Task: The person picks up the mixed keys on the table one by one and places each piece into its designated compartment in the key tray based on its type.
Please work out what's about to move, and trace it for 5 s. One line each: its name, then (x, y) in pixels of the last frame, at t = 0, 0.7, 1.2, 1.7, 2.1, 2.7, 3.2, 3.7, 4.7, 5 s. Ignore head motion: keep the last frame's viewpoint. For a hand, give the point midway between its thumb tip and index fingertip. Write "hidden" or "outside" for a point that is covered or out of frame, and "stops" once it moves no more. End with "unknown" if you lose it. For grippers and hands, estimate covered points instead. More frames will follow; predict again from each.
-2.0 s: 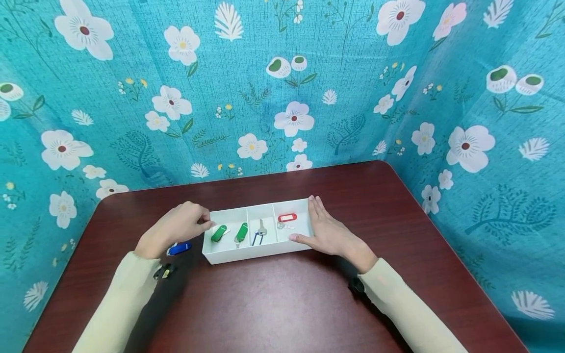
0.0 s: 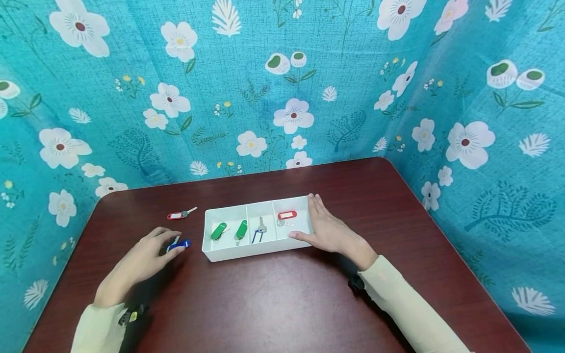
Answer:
left hand: (185, 244) (181, 255) (180, 255) (177, 251) (177, 249) (175, 249) (174, 249) stops

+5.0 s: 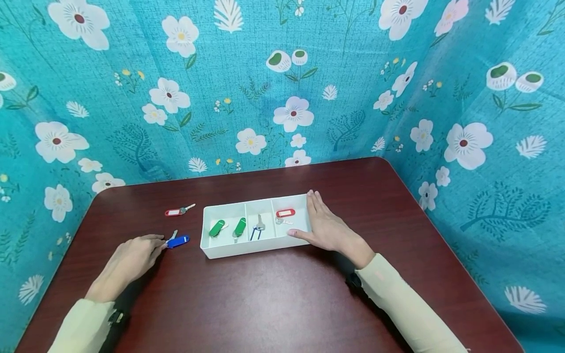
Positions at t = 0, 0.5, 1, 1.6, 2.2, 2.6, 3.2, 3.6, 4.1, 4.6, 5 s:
key with blue tag: (177, 241) (175, 241) (173, 241) (175, 241) (174, 242) (176, 239) (178, 237) (178, 234) (180, 230) (184, 223) (190, 220)
left hand: (168, 248) (164, 251) (163, 249) (167, 244) (170, 241) (173, 239) (176, 236) (177, 232) (178, 227) (183, 220) (190, 219)

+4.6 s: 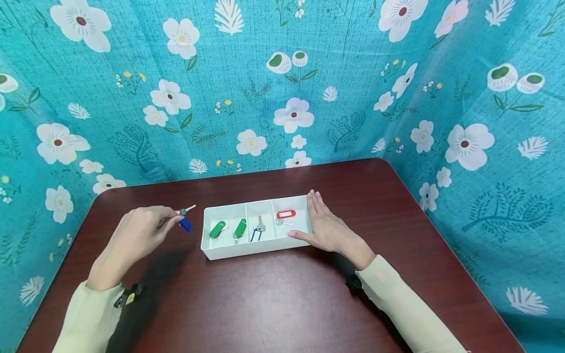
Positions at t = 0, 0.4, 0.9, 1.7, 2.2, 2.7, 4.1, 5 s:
key with blue tag: (185, 224) (190, 221) (203, 218) (221, 212) (233, 213) (241, 211) (262, 210) (268, 210)
left hand: (183, 221) (190, 220) (202, 217) (221, 210) (234, 210) (244, 209) (266, 207) (270, 205)

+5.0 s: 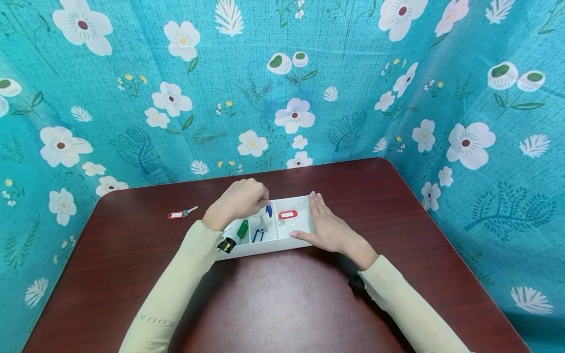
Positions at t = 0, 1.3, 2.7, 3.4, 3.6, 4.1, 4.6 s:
key with blue tag: (269, 211) (271, 214) (269, 223) stops

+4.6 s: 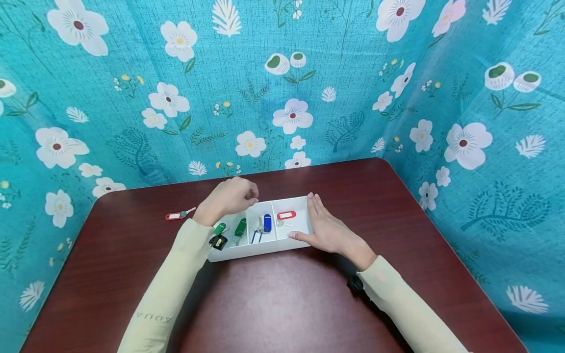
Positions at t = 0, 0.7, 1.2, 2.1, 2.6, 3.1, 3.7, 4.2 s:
left hand: (262, 201) (247, 194) (234, 187) (214, 195) (206, 202) (200, 208) (192, 214) (190, 216)

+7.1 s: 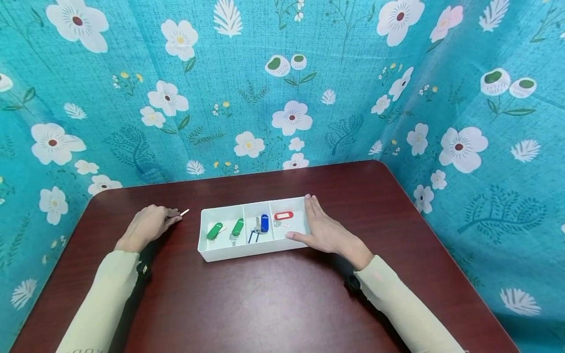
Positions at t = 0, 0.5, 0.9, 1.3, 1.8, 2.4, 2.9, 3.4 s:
key with red tag: (180, 215) (179, 215) (175, 215) (172, 224) (173, 224) (175, 218) (179, 215) (181, 215)

